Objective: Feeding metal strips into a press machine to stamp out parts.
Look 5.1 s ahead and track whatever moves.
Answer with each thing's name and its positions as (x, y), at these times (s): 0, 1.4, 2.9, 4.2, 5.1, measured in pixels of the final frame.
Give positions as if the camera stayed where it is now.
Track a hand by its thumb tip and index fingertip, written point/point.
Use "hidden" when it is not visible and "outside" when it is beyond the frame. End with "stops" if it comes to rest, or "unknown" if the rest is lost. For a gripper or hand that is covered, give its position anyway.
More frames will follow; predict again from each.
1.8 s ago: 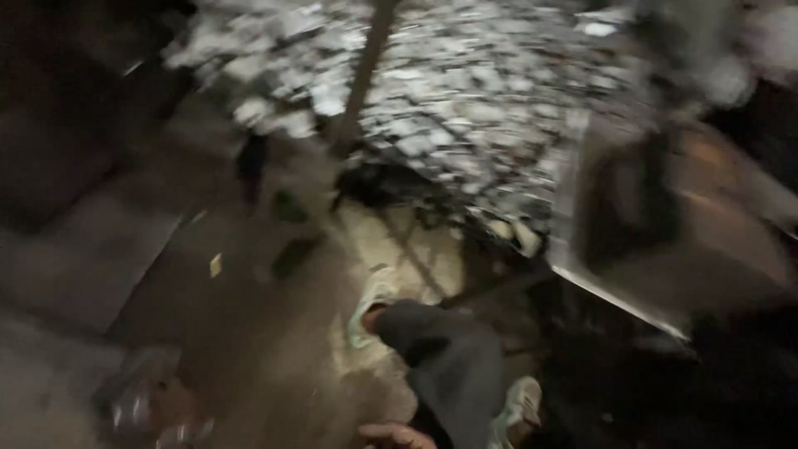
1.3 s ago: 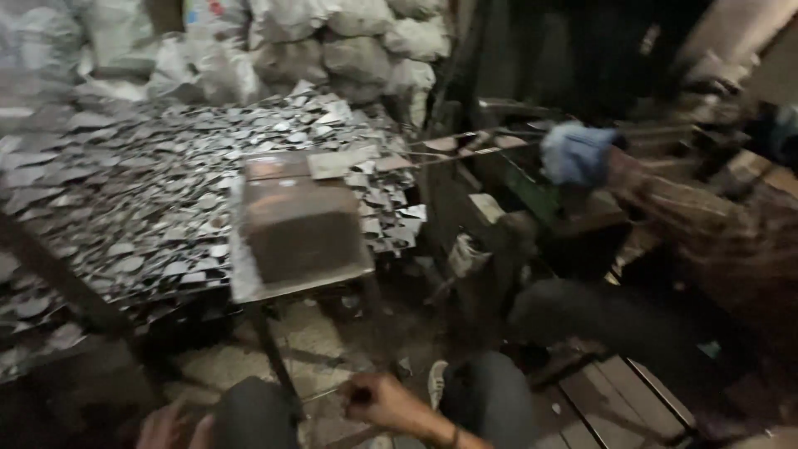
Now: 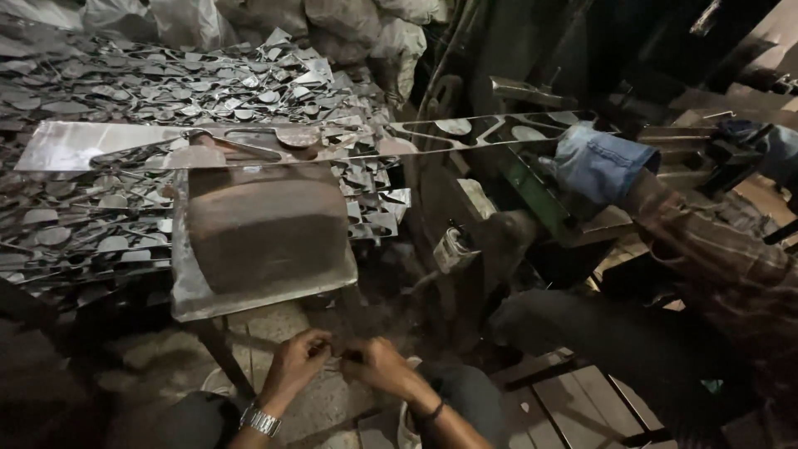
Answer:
long punched metal strip: (324, 141) (324, 141) (54, 66) hidden hidden
left hand: (327, 351)/(329, 336) (299, 350)/(299, 340) unknown
right hand: (344, 365)/(338, 354) (375, 349)/(380, 334) (282, 22)/(298, 24) (325, 413)/(330, 397) (335, 416)/(346, 399)

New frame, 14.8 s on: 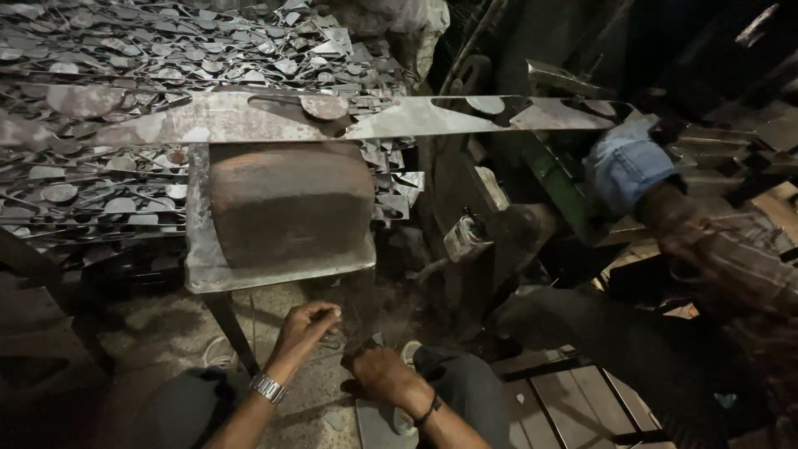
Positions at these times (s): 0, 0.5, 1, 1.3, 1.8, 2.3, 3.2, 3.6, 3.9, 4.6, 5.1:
left hand: (337, 314)/(340, 311) (335, 314)/(338, 311) (325, 315)/(329, 312) (317, 325)/(321, 319) (321, 326)/(323, 323) (331, 322)/(333, 323) (337, 328)/(340, 323) (353, 326)/(354, 325) (362, 327)/(362, 329) (380, 323)/(378, 324) (380, 320)/(379, 321)
right hand: (345, 390)/(351, 373) (344, 388)/(352, 375) (352, 385)/(348, 368) (351, 387)/(365, 373) (345, 394)/(354, 374) (347, 398)/(355, 383) (347, 400)/(351, 381) (345, 394)/(349, 375) (341, 388)/(351, 376) (373, 374)/(374, 374) (372, 377)/(372, 375)

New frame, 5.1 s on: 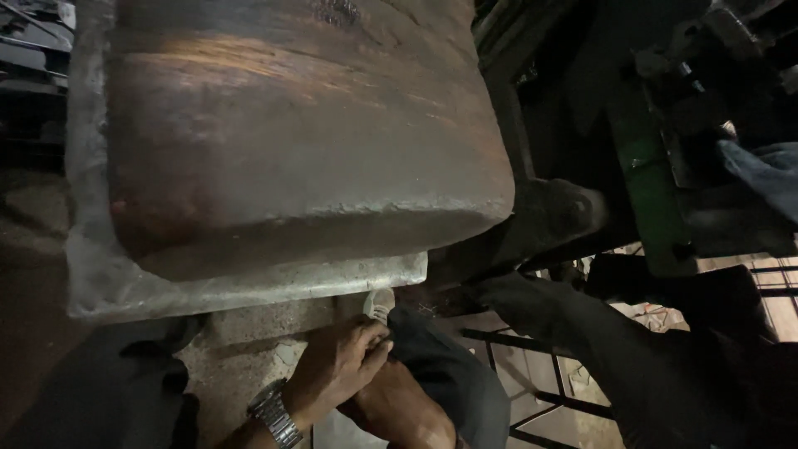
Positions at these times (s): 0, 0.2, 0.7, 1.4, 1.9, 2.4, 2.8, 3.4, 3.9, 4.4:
left hand: (390, 347)/(385, 338) (387, 349)/(383, 338) (370, 352)/(366, 335) (340, 335)/(340, 321) (336, 344)/(338, 332) (339, 352)/(338, 337) (339, 354)/(338, 340) (338, 352)/(336, 337) (341, 354)/(338, 337) (338, 347)/(339, 336)
right hand: (355, 390)/(355, 383) (355, 394)/(356, 392) (322, 417)/(329, 401) (333, 409)/(343, 385) (341, 417)/(349, 389) (333, 428)/(340, 398) (332, 430)/(340, 401) (333, 434)/(344, 409) (332, 436)/(338, 406) (336, 433)/(337, 404)

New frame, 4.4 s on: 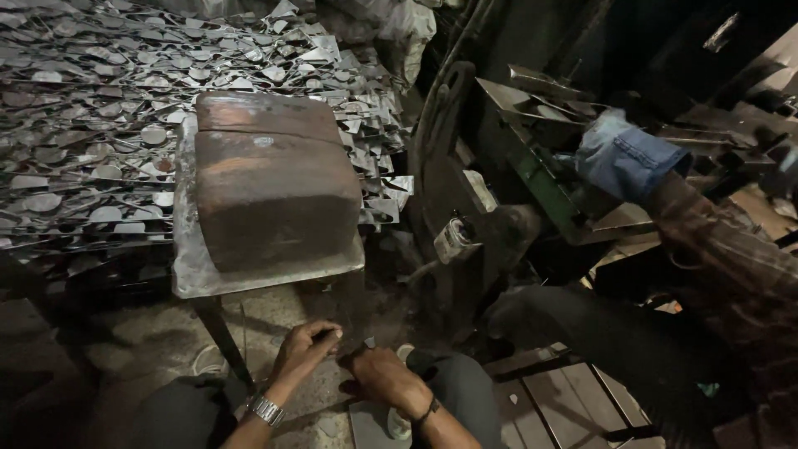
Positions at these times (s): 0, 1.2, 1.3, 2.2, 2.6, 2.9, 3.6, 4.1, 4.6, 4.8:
long punched metal strip: (567, 115) (567, 115) (567, 115) (567, 115) (567, 115) (567, 115) (567, 115) (567, 115) (567, 115) (279, 145)
left hand: (340, 333)/(343, 331) (343, 335)/(341, 333) (343, 335)/(341, 332) (339, 335)/(340, 331) (338, 335)/(340, 332) (338, 334)/(340, 330) (262, 343)/(268, 336) (110, 254)/(110, 224) (45, 155)/(63, 151) (61, 111)/(89, 119)
right hand: (346, 389)/(345, 371) (345, 391)/(344, 368) (345, 392)/(342, 368) (347, 390)/(347, 370) (346, 391)/(346, 370) (346, 390)/(349, 374) (375, 338)/(382, 315) (461, 260)/(454, 242) (513, 183)/(472, 178) (557, 151)/(519, 164)

